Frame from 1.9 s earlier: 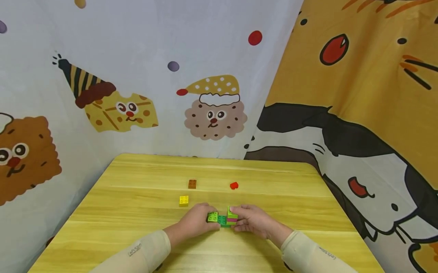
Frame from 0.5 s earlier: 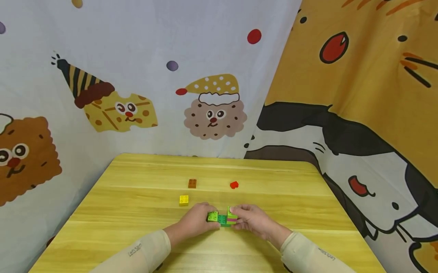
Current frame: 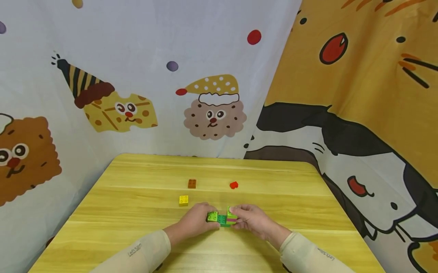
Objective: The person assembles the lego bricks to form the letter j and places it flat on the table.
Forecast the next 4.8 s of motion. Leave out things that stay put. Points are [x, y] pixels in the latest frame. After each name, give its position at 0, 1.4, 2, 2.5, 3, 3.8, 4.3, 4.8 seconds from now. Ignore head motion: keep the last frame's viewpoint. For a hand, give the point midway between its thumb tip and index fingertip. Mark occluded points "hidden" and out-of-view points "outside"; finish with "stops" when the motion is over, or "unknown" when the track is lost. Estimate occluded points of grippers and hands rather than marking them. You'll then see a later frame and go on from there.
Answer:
yellow square brick: [183, 200] [183, 200] [183, 200] [183, 200] [184, 200] [185, 199] [226, 202] [230, 206]
left hand: [220, 223] [220, 222] [218, 221] [203, 218] [189, 205] [188, 202] [228, 206] [233, 210]
right hand: [230, 212] [230, 208] [237, 203] [242, 204] [242, 204] [241, 207] [239, 211] [237, 206]

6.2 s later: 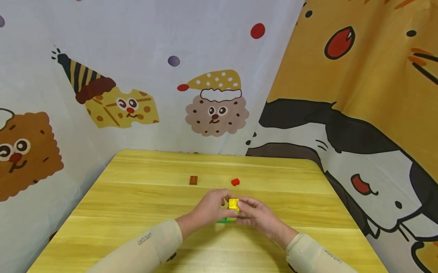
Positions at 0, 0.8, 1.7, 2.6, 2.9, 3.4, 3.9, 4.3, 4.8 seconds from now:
left hand: [237, 209] [236, 211] [227, 212] [212, 218] [211, 219] [212, 218] stops

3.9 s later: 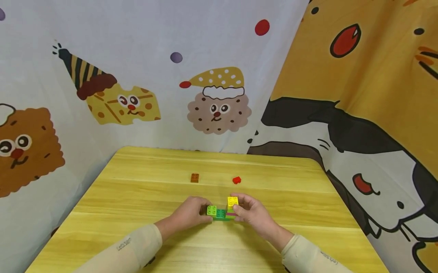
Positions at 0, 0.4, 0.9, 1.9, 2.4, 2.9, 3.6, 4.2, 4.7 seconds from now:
left hand: [213, 217] [214, 217] [215, 214] [233, 211] [231, 212] [230, 211] [211, 217] stops

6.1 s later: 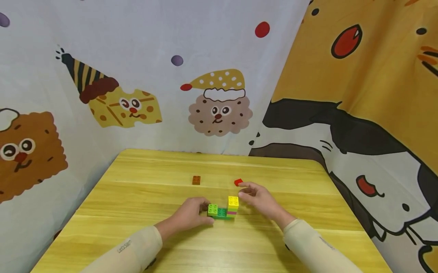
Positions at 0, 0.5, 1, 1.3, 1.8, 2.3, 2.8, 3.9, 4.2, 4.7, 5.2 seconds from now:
brown square brick: [196, 180] [196, 180] [198, 181] [198, 180] [218, 187] [228, 193] [233, 196] stops
left hand: [214, 216] [205, 193] [199, 180] [200, 183] [219, 189] [230, 195] [235, 198] [236, 202] stops
right hand: [240, 190] [237, 190] [239, 192] [238, 192] [243, 194] [237, 204] stops

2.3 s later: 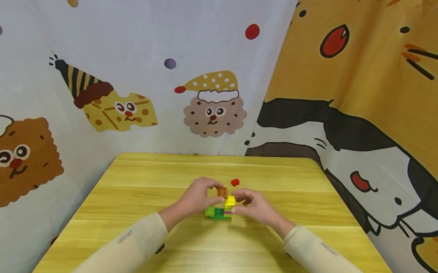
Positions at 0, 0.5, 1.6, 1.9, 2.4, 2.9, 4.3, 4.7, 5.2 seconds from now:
left hand: [225, 195] [231, 198] stops

